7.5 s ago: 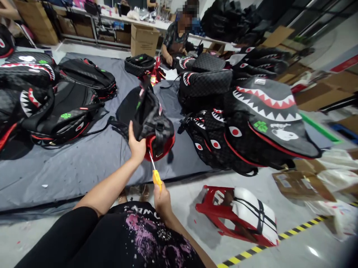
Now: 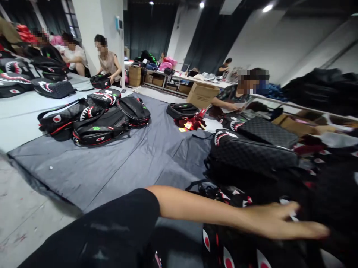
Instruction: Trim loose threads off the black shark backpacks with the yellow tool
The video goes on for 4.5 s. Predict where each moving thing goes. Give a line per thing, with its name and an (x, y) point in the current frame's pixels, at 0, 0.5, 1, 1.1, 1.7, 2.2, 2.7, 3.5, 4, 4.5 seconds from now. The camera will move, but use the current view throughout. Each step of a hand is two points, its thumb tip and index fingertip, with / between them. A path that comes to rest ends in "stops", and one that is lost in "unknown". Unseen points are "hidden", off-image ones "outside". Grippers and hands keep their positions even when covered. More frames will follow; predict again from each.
yellow tool with metal tip: hidden hidden hidden (140, 171) (151, 172) (144, 179) (161, 215) (151, 241) (110, 223) (123, 236)
black shark backpack: (102, 125) (98, 121) (106, 134) (110, 141) (124, 173) (119, 179) (126, 180) (123, 179) (121, 178) (124, 178)

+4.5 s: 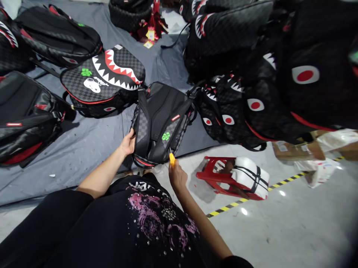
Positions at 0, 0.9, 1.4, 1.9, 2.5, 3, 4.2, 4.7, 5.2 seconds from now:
yellow tool with metal tip: (172, 159) (174, 158) (179, 168) (165, 179) (169, 171) (171, 179) (167, 167) (189, 159) (182, 154)
black shark backpack: (159, 123) (158, 123) (158, 123) (159, 123) (172, 111) (157, 120) (164, 124) (159, 124) (165, 126)
left hand: (132, 130)/(145, 134) (126, 130)/(144, 134) (131, 129)/(150, 134) (141, 131)/(147, 136) (179, 132)/(175, 114) (154, 167)/(160, 158) (168, 114)/(158, 119) (162, 109)/(154, 117) (166, 110)/(155, 118)
right hand: (170, 165)/(174, 163) (173, 163)/(175, 161) (179, 176)/(179, 176) (163, 183)/(165, 184) (166, 176)/(167, 173) (173, 184)/(172, 181) (169, 151)/(172, 154) (183, 152)/(187, 152) unknown

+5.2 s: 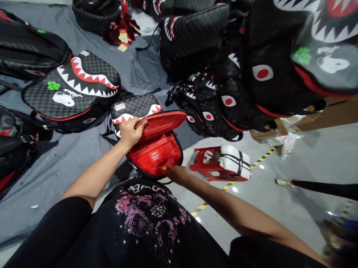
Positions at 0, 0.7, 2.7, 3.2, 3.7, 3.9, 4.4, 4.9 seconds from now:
yellow tool with metal tip: (171, 155) (163, 150) (187, 136) (176, 134) (166, 131) (163, 131) (148, 125) (126, 150)
black shark backpack: (148, 134) (148, 133) (151, 123) (167, 112) (157, 107) stops
black shark backpack: (73, 91) (73, 91) (73, 91) (73, 91) (78, 97) (75, 109) (84, 153) (47, 170)
left hand: (146, 120)/(138, 128) (144, 118)/(136, 127) (155, 156)/(156, 157) (157, 127)/(143, 121) (105, 120)/(101, 118) (98, 116)/(100, 121) (34, 184)/(31, 188) (69, 161)/(37, 157)

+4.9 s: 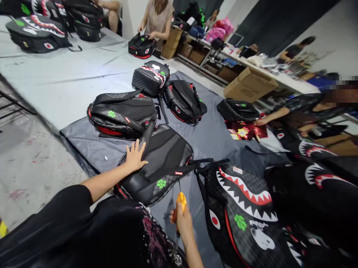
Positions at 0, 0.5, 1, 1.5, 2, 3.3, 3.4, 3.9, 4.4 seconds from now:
yellow tool with metal tip: (181, 202) (172, 184) (194, 164) (159, 179) (163, 163) (173, 186) (189, 165) (213, 182) (226, 197)
black shark backpack: (157, 164) (147, 144) (152, 166) (157, 165) (154, 164) (156, 165) (154, 164) (157, 166) (162, 169)
left hand: (148, 159)/(143, 140) (137, 136)/(137, 124) (143, 149)/(144, 151) (133, 148)/(140, 156) (134, 149)/(140, 157) (145, 161)/(145, 151) (145, 160)/(145, 150) (157, 195)/(159, 182) (165, 188)/(164, 176)
right hand: (177, 199)/(177, 198) (171, 183)/(171, 182) (191, 163)/(187, 164) (164, 172)/(165, 173) (165, 161)/(167, 161) (177, 180)/(175, 178) (185, 173)/(185, 172) (210, 189)/(209, 192) (222, 202)/(217, 203)

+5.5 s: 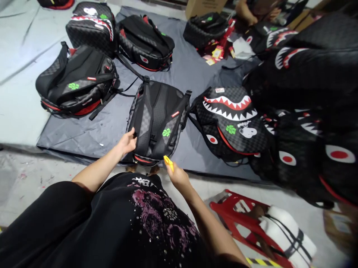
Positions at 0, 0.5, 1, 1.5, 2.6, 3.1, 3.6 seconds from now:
yellow tool with metal tip: hidden (169, 153) (170, 154) (175, 162) (175, 187) (155, 177) (164, 176)
black shark backpack: (158, 121) (156, 121) (156, 120) (155, 119) stops
left hand: (133, 129)/(140, 132) (134, 128)/(145, 134) (133, 129)/(145, 133) (135, 126)/(149, 131) (134, 125)/(149, 130) (137, 133)/(142, 137) (144, 167)/(147, 164)

